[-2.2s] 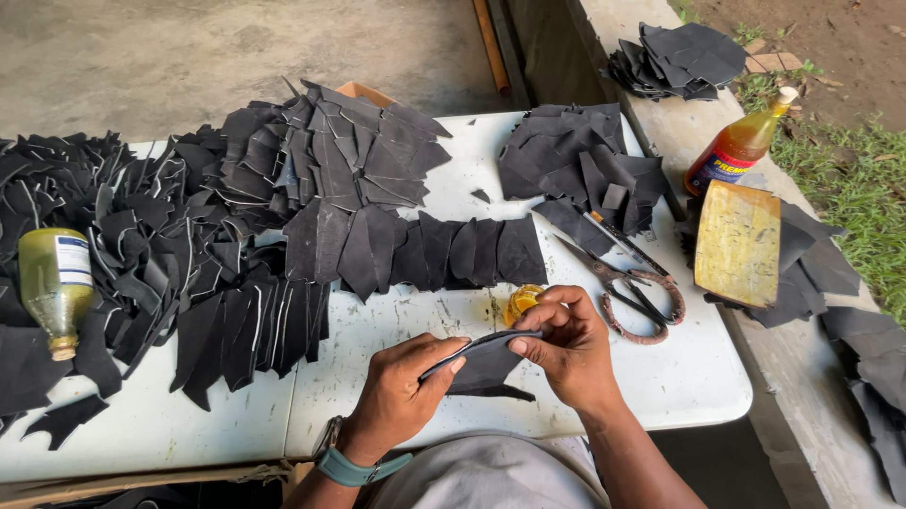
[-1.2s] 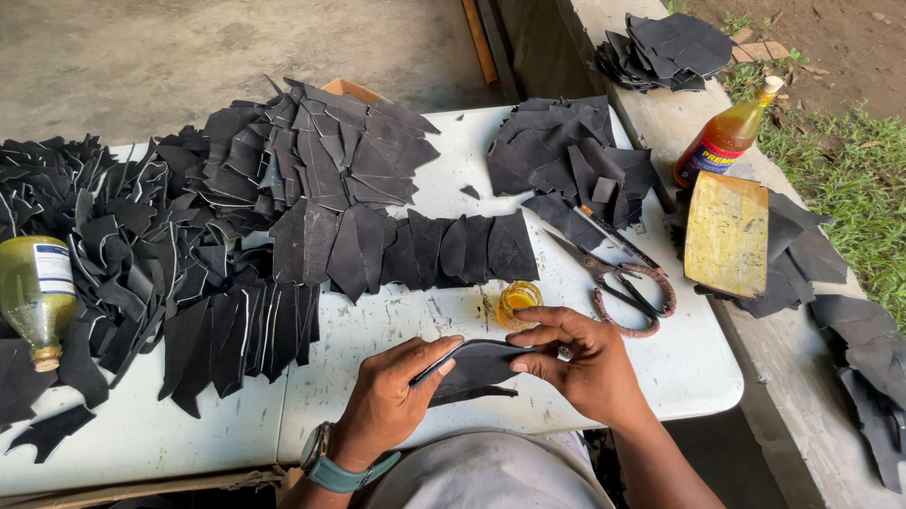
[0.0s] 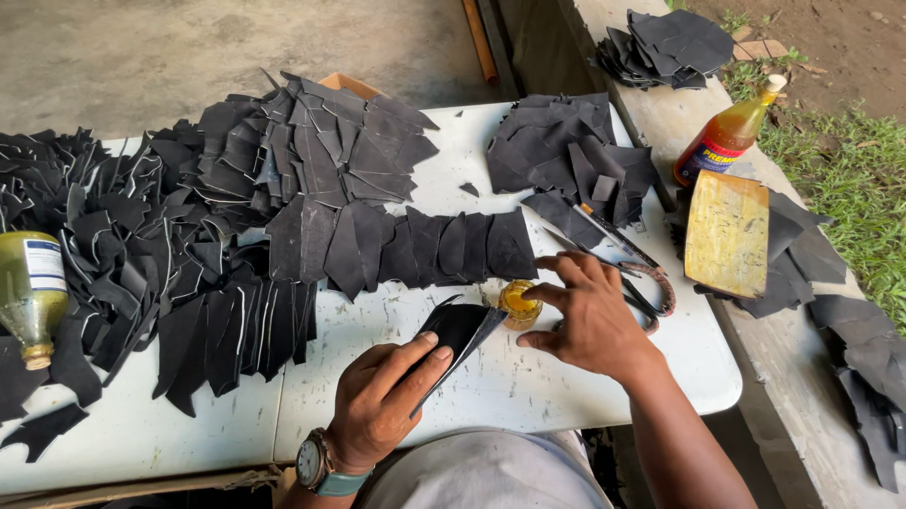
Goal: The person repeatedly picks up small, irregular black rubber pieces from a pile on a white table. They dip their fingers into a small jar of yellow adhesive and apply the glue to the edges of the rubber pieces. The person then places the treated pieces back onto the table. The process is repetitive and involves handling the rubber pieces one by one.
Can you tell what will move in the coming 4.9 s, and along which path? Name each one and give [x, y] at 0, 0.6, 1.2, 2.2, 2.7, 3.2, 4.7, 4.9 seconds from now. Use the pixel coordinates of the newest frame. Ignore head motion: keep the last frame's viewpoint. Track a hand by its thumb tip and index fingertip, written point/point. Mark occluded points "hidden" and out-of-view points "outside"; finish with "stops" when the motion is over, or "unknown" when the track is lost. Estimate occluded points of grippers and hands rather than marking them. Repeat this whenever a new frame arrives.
left hand: [422, 366]/[444, 347] [450, 378]/[459, 356] [449, 376]/[456, 356] [425, 357]/[421, 342] [427, 356]/[424, 346] [432, 354]/[423, 341] [431, 357]/[423, 342] [430, 362]/[424, 342]
right hand: [520, 347]/[524, 297] [516, 381]/[498, 334] [517, 374]/[500, 328] [505, 365]/[508, 303] [508, 352]/[525, 310] [552, 382]/[544, 311] [436, 443]/[422, 398] [431, 459]/[415, 412]

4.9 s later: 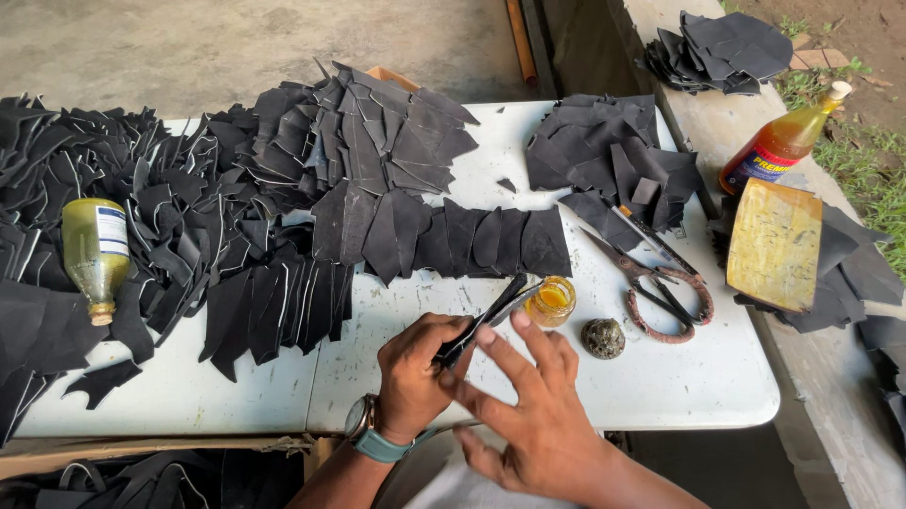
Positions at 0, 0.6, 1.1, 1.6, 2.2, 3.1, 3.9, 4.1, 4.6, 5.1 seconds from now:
left hand: [465, 343]/[462, 322] [466, 346]/[465, 336] [470, 347]/[458, 338] [460, 345]/[458, 340] [456, 350]/[459, 334] [454, 337]/[445, 322] [455, 344]/[455, 344] [458, 344]/[452, 338] [454, 349]/[447, 328] [451, 345]/[442, 325]
right hand: [462, 433]/[450, 386] [572, 328]/[565, 291] [566, 324]/[567, 290] [518, 405]/[498, 334] [492, 427]/[471, 363] [544, 330]/[550, 290] [536, 404]/[507, 336] [523, 414]/[491, 350] [500, 414]/[473, 356] [494, 405]/[471, 342]

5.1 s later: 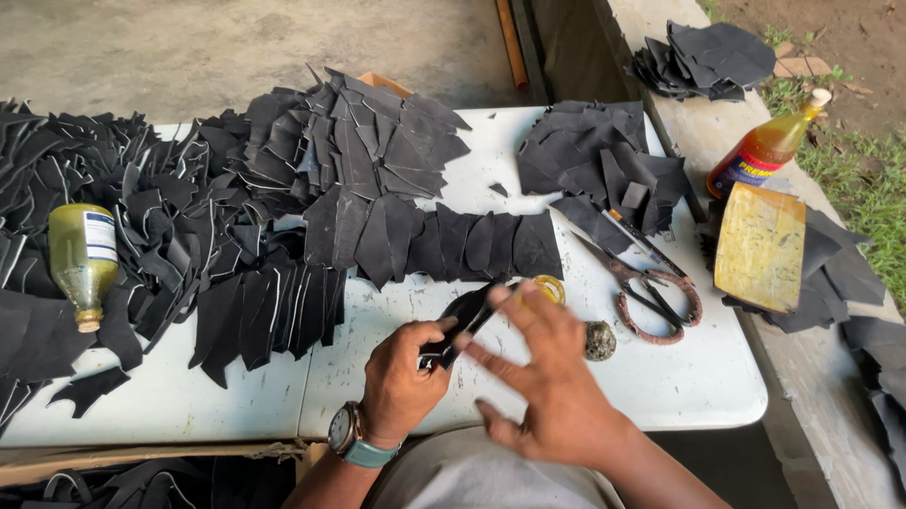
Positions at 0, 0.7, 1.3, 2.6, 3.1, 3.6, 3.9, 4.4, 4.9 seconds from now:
stack of black rubber pieces: [463, 320] [464, 321] [476, 322] [483, 330] [482, 330] [482, 336] [475, 330] [355, 370] [307, 284]
left hand: [444, 348]/[435, 328] [447, 346]/[429, 330] [441, 350]/[435, 351] [472, 374]/[464, 381] [470, 371]/[463, 379] [450, 365]/[454, 364] [458, 354]/[446, 341] [330, 365]/[310, 322] [289, 279]/[308, 240]
right hand: [486, 406]/[464, 344] [469, 421]/[454, 369] [522, 369]/[518, 309] [538, 377]/[530, 343] [557, 350]/[547, 304] [537, 386]/[516, 332] [500, 422]/[471, 363] [599, 344]/[650, 264] [586, 339]/[636, 260]

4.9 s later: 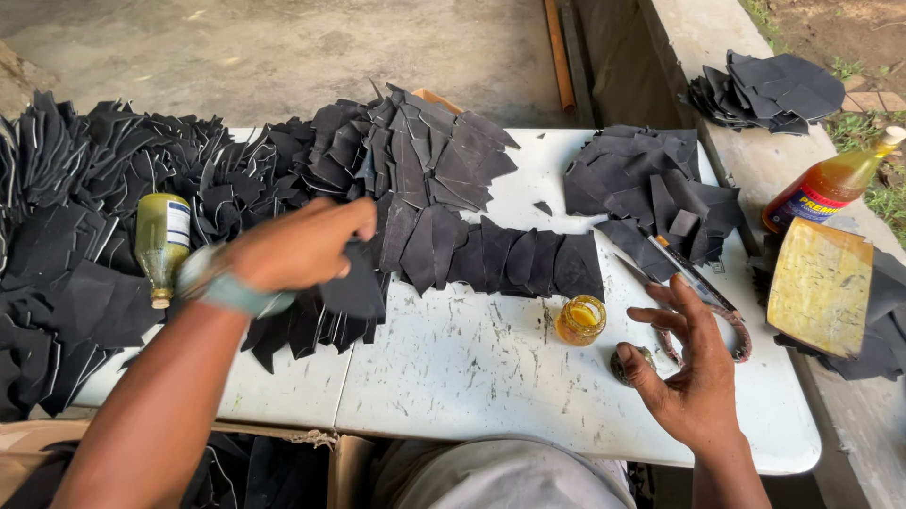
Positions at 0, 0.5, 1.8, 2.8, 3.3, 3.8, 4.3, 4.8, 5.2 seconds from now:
stack of black rubber pieces: [354, 276] [387, 232] [393, 216] stops
stack of black rubber pieces: [268, 336] hidden [263, 307] [555, 343] [549, 334] [539, 340] [540, 345] [496, 326] [508, 324]
left hand: [338, 269]/[358, 235] [397, 198]/[414, 181] [301, 335]/[291, 317] [506, 335]/[514, 314] [521, 354]/[524, 306] [510, 350]/[512, 324] [510, 353]/[499, 341] [478, 349]/[466, 339] [484, 353]/[468, 350]
right hand: [619, 352]/[677, 277] [603, 359]/[644, 285] [580, 363]/[610, 291] [585, 378]/[609, 281] [581, 333]/[606, 280] [583, 340]/[614, 298] [579, 340]/[619, 287] [587, 342]/[601, 292] [566, 352]/[573, 315]

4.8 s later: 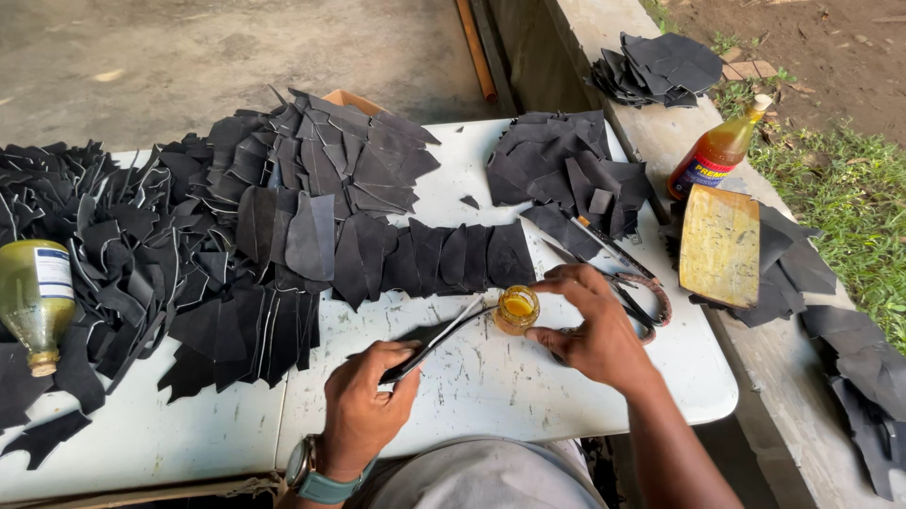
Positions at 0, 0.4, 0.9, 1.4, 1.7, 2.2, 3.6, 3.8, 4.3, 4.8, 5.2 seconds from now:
left hand: [420, 363]/[406, 356] [427, 366]/[409, 367] [435, 370]/[419, 367] [435, 373]/[420, 368] [436, 370]/[419, 365] [432, 370]/[423, 356] [431, 365]/[414, 369] [431, 365]/[412, 368] [431, 362]/[411, 368] [427, 364]/[413, 360] [422, 357]/[406, 356]
right hand: [527, 337]/[533, 286] [509, 349]/[510, 310] [567, 374]/[552, 313] [520, 390]/[495, 317] [501, 412]/[473, 347] [472, 431]/[444, 380] [522, 346]/[524, 297] [509, 375]/[506, 297] [485, 396]/[472, 331] [450, 428]/[427, 380] [532, 336]/[531, 293]

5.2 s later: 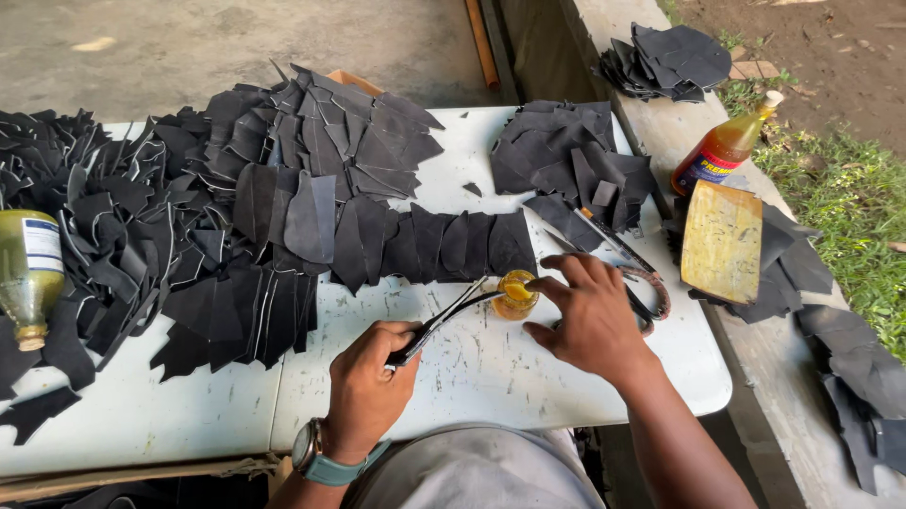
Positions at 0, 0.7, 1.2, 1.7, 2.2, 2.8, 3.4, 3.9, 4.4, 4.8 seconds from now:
left hand: [420, 346]/[404, 344] [431, 352]/[413, 349] [433, 352]/[418, 348] [421, 352]/[414, 353] [421, 352]/[415, 362] [423, 351]/[413, 356] [427, 352]/[413, 350] [418, 356]/[410, 348] [423, 351]/[416, 362] [422, 352]/[412, 362]
right hand: [529, 327]/[529, 285] [535, 351]/[531, 311] [528, 368]/[521, 317] [471, 429]/[447, 332] [510, 345]/[502, 277] [523, 358]/[519, 290] [472, 407]/[457, 337] [454, 426]/[427, 377] [505, 354]/[485, 298] [524, 342]/[516, 277]

